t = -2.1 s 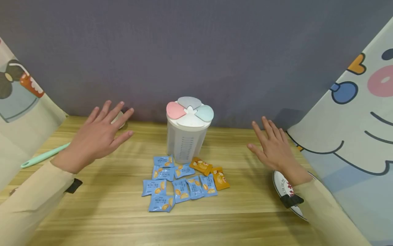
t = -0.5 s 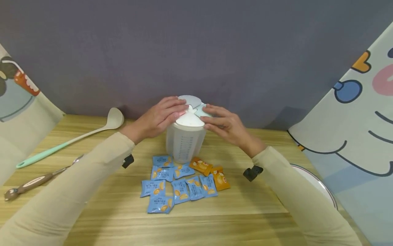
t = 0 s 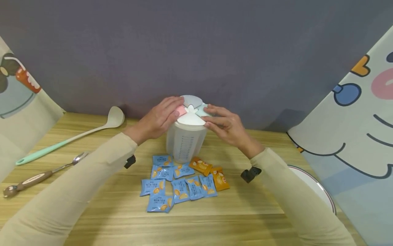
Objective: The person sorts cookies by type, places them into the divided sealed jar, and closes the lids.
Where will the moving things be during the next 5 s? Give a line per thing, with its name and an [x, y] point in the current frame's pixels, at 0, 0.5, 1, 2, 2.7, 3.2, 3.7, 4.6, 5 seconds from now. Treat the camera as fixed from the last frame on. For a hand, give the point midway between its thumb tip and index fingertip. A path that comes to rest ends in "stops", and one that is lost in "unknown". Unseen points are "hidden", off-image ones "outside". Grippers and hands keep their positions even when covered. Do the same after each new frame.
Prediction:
right hand: [206, 122] [207, 116] [208, 110] [209, 111] [225, 117] [226, 154] [224, 172] [228, 173] [235, 169]

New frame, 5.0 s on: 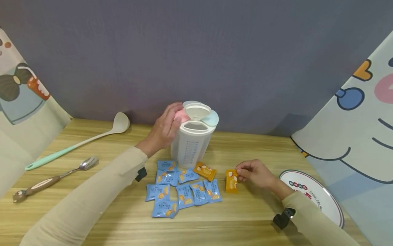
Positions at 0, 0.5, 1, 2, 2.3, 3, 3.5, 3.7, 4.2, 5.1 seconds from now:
orange cookie packet: [232, 181] [242, 161] [240, 139] [212, 115] [208, 119] [203, 125] hidden hidden hidden hidden
right hand: [239, 173] [252, 154] [253, 135] [227, 114] [224, 117] [217, 122] [221, 125] [222, 125] [225, 139] [219, 168]

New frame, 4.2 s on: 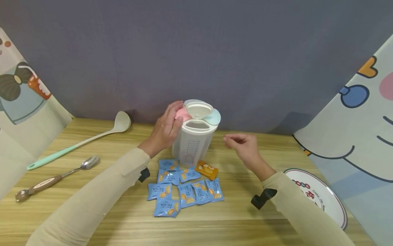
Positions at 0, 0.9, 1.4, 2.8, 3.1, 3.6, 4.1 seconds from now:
orange cookie packet: [207, 170] [207, 170] [207, 170] [215, 166] [221, 157] [228, 135] [218, 117]
right hand: [227, 138] [221, 167] [218, 169] [227, 164] [235, 156] [247, 133] [239, 114]

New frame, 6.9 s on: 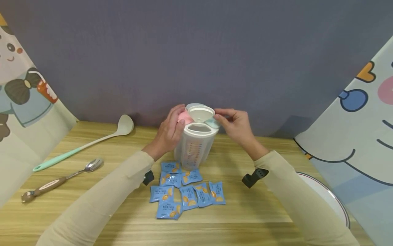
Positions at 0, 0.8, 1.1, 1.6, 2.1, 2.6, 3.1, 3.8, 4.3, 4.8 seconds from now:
right hand: [216, 115] [216, 124] [216, 128] [216, 129] [217, 125] [211, 124] [210, 126] [209, 127] [212, 125] [217, 116]

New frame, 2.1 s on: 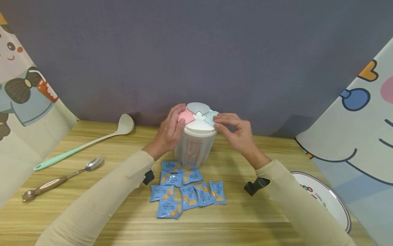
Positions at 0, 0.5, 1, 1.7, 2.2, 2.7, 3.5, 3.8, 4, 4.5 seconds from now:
right hand: [218, 125] [211, 124] [210, 125] [210, 127] [212, 125] [218, 115] [215, 119] [216, 121] [218, 123] [220, 124]

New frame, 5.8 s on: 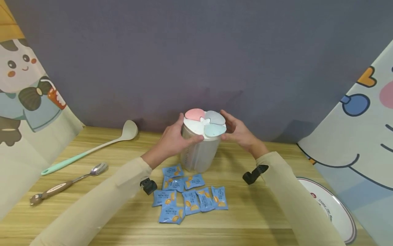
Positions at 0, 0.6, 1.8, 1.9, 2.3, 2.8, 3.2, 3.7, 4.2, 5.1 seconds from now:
left hand: [192, 123] [189, 123] [184, 119] [183, 119] [183, 120] [187, 118] stops
right hand: [223, 122] [223, 126] [221, 132] [221, 132] [221, 132] [223, 130] [220, 135] [219, 136] [218, 135] [218, 125]

